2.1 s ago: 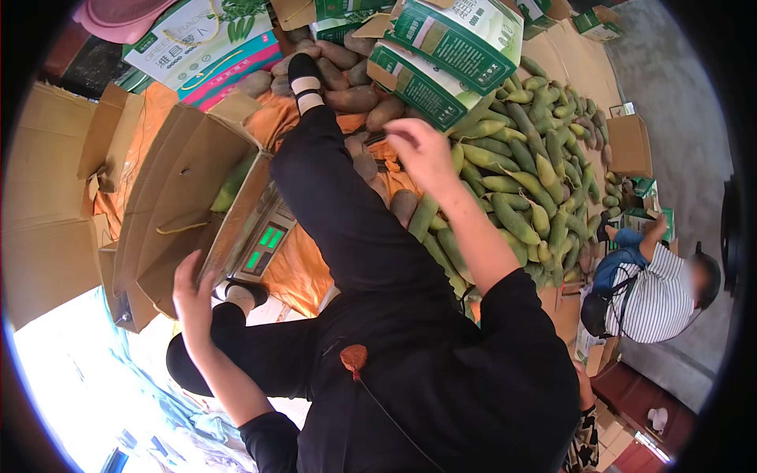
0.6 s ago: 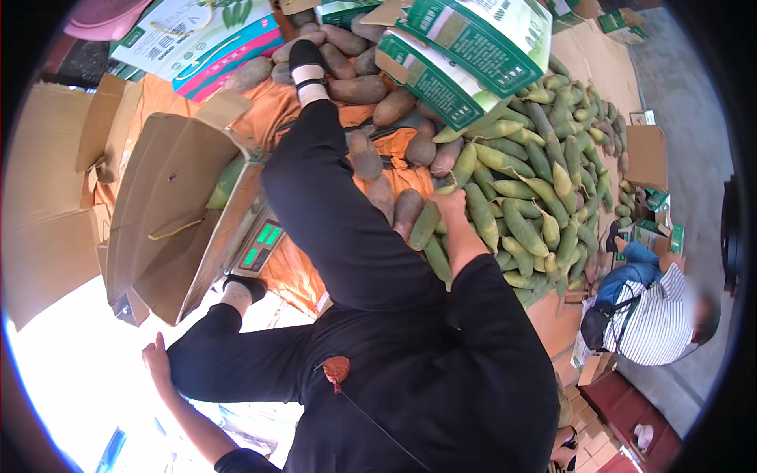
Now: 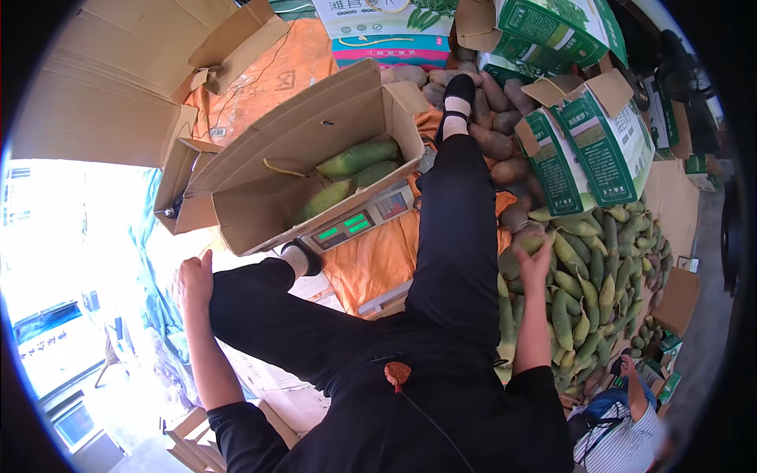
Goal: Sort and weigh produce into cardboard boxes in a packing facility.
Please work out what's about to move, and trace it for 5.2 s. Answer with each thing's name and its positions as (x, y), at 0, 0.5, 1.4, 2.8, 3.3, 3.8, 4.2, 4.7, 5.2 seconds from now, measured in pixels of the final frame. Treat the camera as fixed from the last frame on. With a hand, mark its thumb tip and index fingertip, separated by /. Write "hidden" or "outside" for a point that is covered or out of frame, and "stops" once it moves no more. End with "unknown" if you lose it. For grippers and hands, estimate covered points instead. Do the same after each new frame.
green radish with pale end: (520, 250) (411, 125) (321, 170) stops
thick green radish: hidden hidden (512, 320) (538, 187) (286, 173) (304, 193) stops
left hand: (209, 253)/(204, 275) (210, 249)/(203, 267) (196, 237)/(186, 262) (212, 250)/(207, 265) (210, 247)/(203, 250) (205, 243)/(199, 245) (203, 238)/(197, 241) (201, 233)/(197, 235) (207, 240)/(200, 236)
right hand: (517, 246)/(536, 234) (420, 149)/(451, 108) (518, 296)/(526, 293) (530, 215)/(547, 173) (311, 196)/(285, 152) (340, 203)/(338, 175) (545, 250)/(550, 243) (522, 318)/(532, 319) (547, 310)/(543, 316)

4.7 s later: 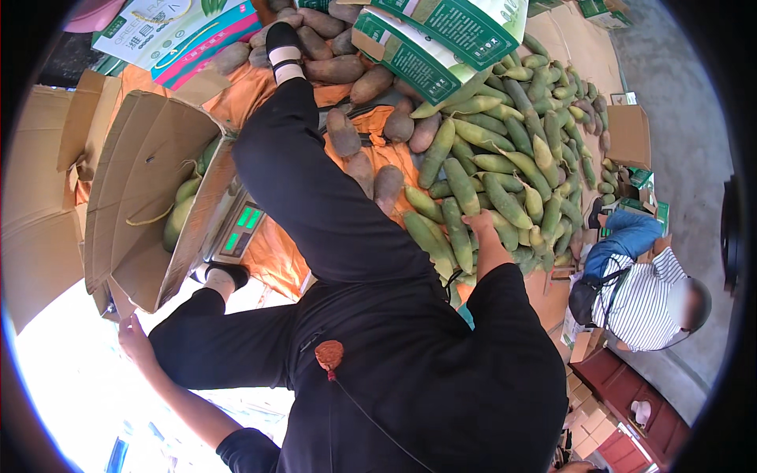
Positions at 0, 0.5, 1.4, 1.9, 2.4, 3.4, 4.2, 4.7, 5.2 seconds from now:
large green radish: (461, 187) (457, 177) (262, 59) (181, 168) (190, 170) stops
small green radish: (423, 203) (423, 203) (423, 203) (423, 203) (423, 203) hidden (420, 183) (323, 69) (155, 166)
left hand: (131, 319)/(131, 323) (136, 323)/(131, 323) (147, 313)/(133, 305) stops
right hand: (460, 215)/(472, 211) (479, 195)/(479, 203) (296, 2)/(272, 24) (117, 199)/(134, 185) (358, 106)/(356, 104) (402, 187)/(403, 167) (431, 166)/(429, 151) (394, 20)/outside (109, 153)/(98, 139)

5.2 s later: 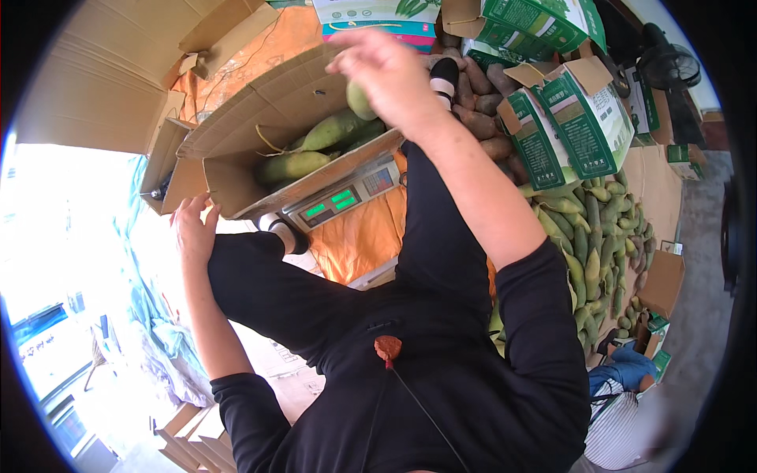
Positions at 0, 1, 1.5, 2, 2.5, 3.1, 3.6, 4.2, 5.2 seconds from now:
small green radish: (361, 99) (362, 132) stops
left hand: (217, 208)/(207, 195) (216, 205)/(208, 194) (210, 203)/(205, 191) (209, 200)/(206, 189) (204, 200)/(202, 190) (210, 203)/(204, 190) (210, 202)/(203, 186) (202, 193)/(193, 195) (216, 188)/(214, 193)
right hand: (354, 56)/(344, 38) (412, 78)/(408, 69) (396, 75)/(395, 69) (365, 80)/(359, 77) (491, 196)/(489, 194) (494, 251)/(502, 247) (493, 235)/(504, 238) (486, 229)/(487, 235) (387, 89)/(396, 89)

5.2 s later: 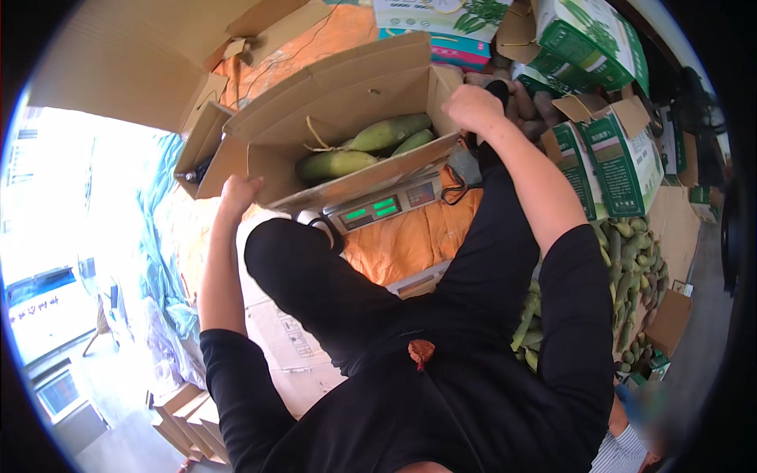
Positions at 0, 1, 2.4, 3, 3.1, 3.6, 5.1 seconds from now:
cardboard produce box with yellow handles: (343, 136) (239, 340) (433, 409) stops
green and white cardboard produce box: (622, 160) (622, 160) (634, 156) (637, 189) (637, 191) (628, 193) (645, 151)
left hand: (261, 179)/(257, 184) (222, 365)/(225, 368) (200, 281)/(189, 270) (233, 257)/(225, 245) (238, 253)/(229, 241) unknown
right hand: (448, 107)/(455, 107) (276, 277)/(277, 270) (590, 129)/(591, 124) (589, 190)/(589, 190) (580, 192)/(579, 193) (613, 161)/(608, 156) (667, 177)/(668, 157)

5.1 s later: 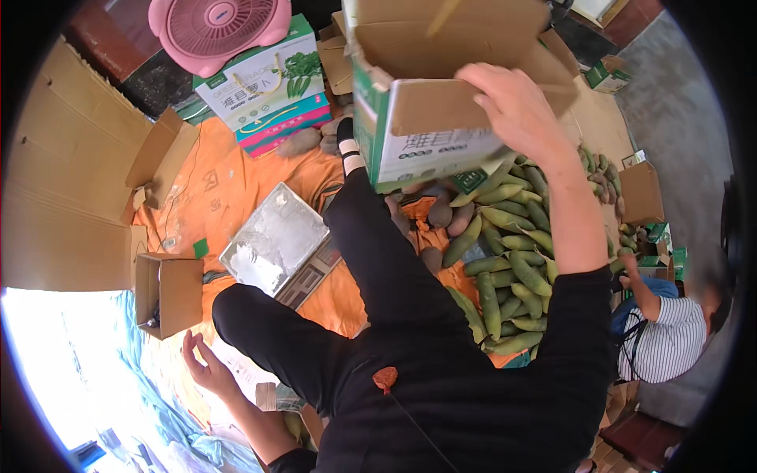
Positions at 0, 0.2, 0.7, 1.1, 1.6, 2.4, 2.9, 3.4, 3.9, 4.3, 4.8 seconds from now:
green and white cardboard produce box: (450, 95) (352, 75) (251, 209) (251, 212) (259, 215) (250, 219) (253, 224) (247, 226) (241, 244) (242, 240) (249, 238)
long tapered green radish: (462, 240) (462, 240) (462, 240) (462, 240) (462, 240) (462, 240) (457, 240) (460, 211) (248, 183) (261, 240) (286, 230)
left hand: (198, 343)/(188, 333) (196, 340)/(187, 330) (238, 308)/(232, 295) (254, 298)/(250, 286) (249, 285)/(236, 266) (248, 287)/(242, 277) (260, 288)/(255, 278) (263, 283)/(258, 275) (259, 291)/(257, 284) (260, 294)/(257, 286) (255, 292)/(251, 284)
right hand: (482, 97)/(468, 80) (359, 83)/(333, 84) (244, 272)/(246, 272) (260, 276)/(260, 274) (416, 189)/(413, 182) (459, 257)/(472, 254) (454, 253)/(463, 255) (463, 236)/(473, 213) (302, 190)/(276, 153) (276, 226)/(267, 222) (334, 164)/(322, 150)

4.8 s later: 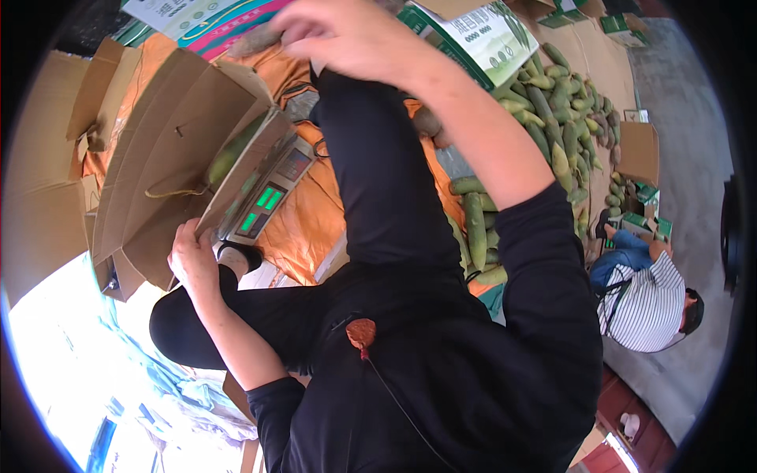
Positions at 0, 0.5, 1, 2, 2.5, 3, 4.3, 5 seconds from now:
long dark green radish: (475, 231) (475, 231) (472, 213) (195, 79) (202, 206) hidden hidden hidden
right hand: (295, 53)/(279, 36) (472, 200)/(481, 193) (465, 243)/(483, 230) (301, 82)/(271, 23) (208, 191)/(201, 178) (340, 89)/(335, 74) (420, 175)/(418, 166) (449, 221)/(457, 205)

